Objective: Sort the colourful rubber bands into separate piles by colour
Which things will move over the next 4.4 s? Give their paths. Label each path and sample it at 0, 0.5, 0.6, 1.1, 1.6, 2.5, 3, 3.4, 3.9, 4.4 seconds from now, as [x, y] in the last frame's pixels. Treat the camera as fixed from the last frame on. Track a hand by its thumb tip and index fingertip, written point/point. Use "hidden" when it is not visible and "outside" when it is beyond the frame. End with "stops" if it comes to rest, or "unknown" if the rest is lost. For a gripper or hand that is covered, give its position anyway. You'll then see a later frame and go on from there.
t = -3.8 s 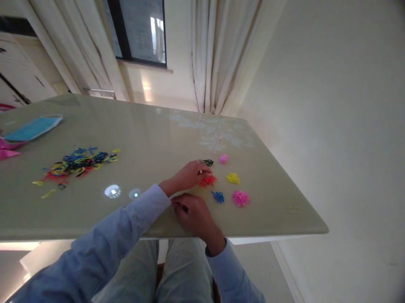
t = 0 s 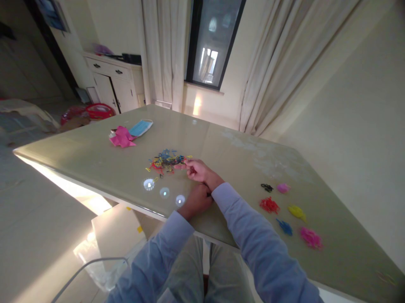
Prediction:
yellow rubber band: [185, 162] [192, 159] [202, 160] [284, 201] [309, 208] hidden hidden hidden hidden hidden
left hand: [213, 197]/[216, 200] [215, 198]/[216, 204] [215, 195]/[216, 202] [217, 192]/[216, 191] [216, 193]/[213, 190] [218, 192]/[214, 189] [219, 192]/[216, 190] [194, 180]/[195, 178] [182, 171]/[179, 175] [221, 180]/[215, 186]
right hand: [184, 162]/[186, 162] [190, 160]/[193, 163] [200, 162]/[201, 165] [282, 208]/[278, 212] [310, 213]/[307, 214] [275, 204]/[277, 207] [259, 205]/[257, 208] [238, 214]/[234, 215] stops

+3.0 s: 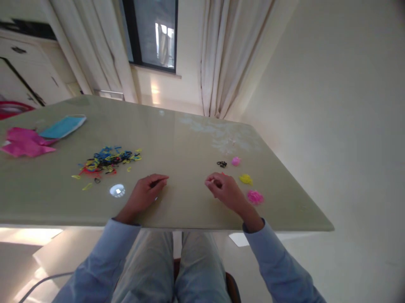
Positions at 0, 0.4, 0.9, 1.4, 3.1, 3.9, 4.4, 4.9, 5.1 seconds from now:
left hand: [168, 180]/[169, 179] [140, 175]/[144, 173] [126, 168]/[126, 174] [151, 168]/[149, 177] [243, 166]/[242, 166] [165, 189]/[166, 188] [159, 183]/[161, 182] stops
right hand: [208, 182]/[207, 186] [190, 197]/[188, 199] stops

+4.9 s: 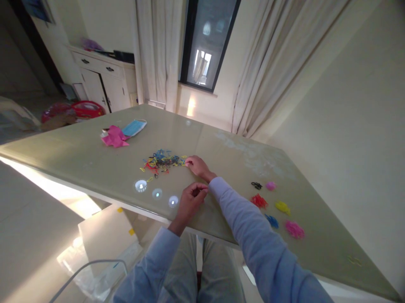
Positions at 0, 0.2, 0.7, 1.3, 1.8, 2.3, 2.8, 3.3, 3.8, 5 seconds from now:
small bunch of yellow rubber bands: [184, 159] [184, 159] [185, 161] [189, 159] [183, 159] [194, 161] [257, 175] [267, 186] [297, 205] hidden
right hand: [187, 164]/[185, 165] [187, 163]/[185, 165] [190, 163]/[188, 165] [194, 160]/[191, 162] [187, 161]/[184, 162] [199, 164]/[195, 166] [257, 182]/[255, 184] [270, 194]/[266, 196] [301, 209]/[298, 211] [264, 232]/[257, 231]

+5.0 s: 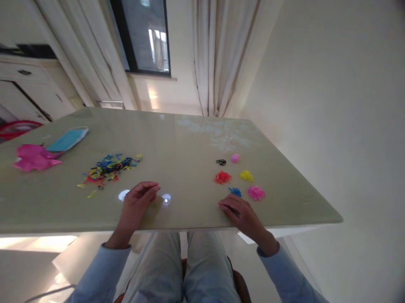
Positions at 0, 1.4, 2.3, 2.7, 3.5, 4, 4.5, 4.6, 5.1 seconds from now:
yellow rubber band: [139, 157] [145, 150] [236, 173] [248, 172] hidden hidden hidden hidden hidden
left hand: [158, 187]/[156, 185] [147, 150]/[143, 155] [231, 172]/[231, 176] [244, 171]/[243, 175] [223, 171]/[225, 170] [179, 183]/[180, 184] [176, 186]/[179, 186] stops
right hand: [223, 207]/[219, 208] [222, 204]/[219, 205] [221, 204]/[218, 205] [221, 205]/[217, 204] [222, 203]/[218, 204] [237, 188]/[234, 184] [247, 180]/[240, 179] [248, 177]/[241, 176] [205, 167]/[198, 167]

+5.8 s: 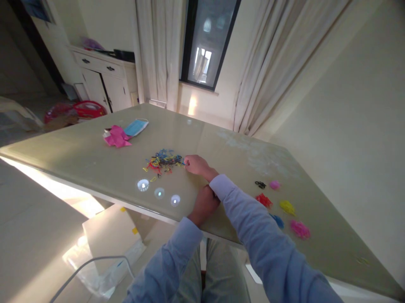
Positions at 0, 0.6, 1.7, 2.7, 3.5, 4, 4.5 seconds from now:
yellow rubber band: hidden hidden hidden hidden [184, 162] [187, 164] [227, 174]
right hand: [187, 166]/[184, 165] [182, 165]/[181, 166] [182, 164]/[181, 167] [177, 162]/[178, 162] [185, 165]/[182, 166] [188, 164]/[187, 162] [229, 177]/[228, 171]

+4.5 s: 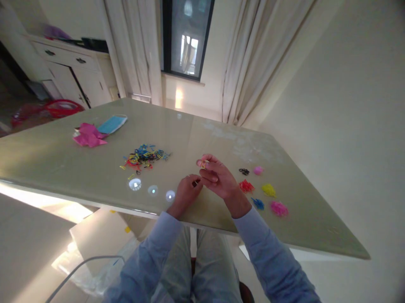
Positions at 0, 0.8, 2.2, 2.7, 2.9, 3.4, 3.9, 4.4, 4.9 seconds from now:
yellow rubber band: [202, 164] [242, 182] hidden hidden hidden hidden hidden hidden hidden
yellow rubber band: hidden hidden hidden hidden hidden hidden [215, 160] [277, 189] [270, 185]
left hand: [200, 182]/[203, 184] [202, 182]/[202, 181] [203, 183]/[203, 183] [162, 160]/[163, 156] [155, 155]/[156, 154] [159, 153]/[158, 155] [214, 165]/[211, 169] [275, 188]/[273, 189] [268, 184]/[267, 188]
right hand: [204, 166]/[204, 160] [245, 188]/[244, 185] [234, 195]/[229, 194] [217, 200]/[213, 201] [216, 200]/[212, 201] [216, 200]/[212, 201] [216, 200]/[211, 201] [211, 204]/[206, 200] [209, 202]/[203, 196]

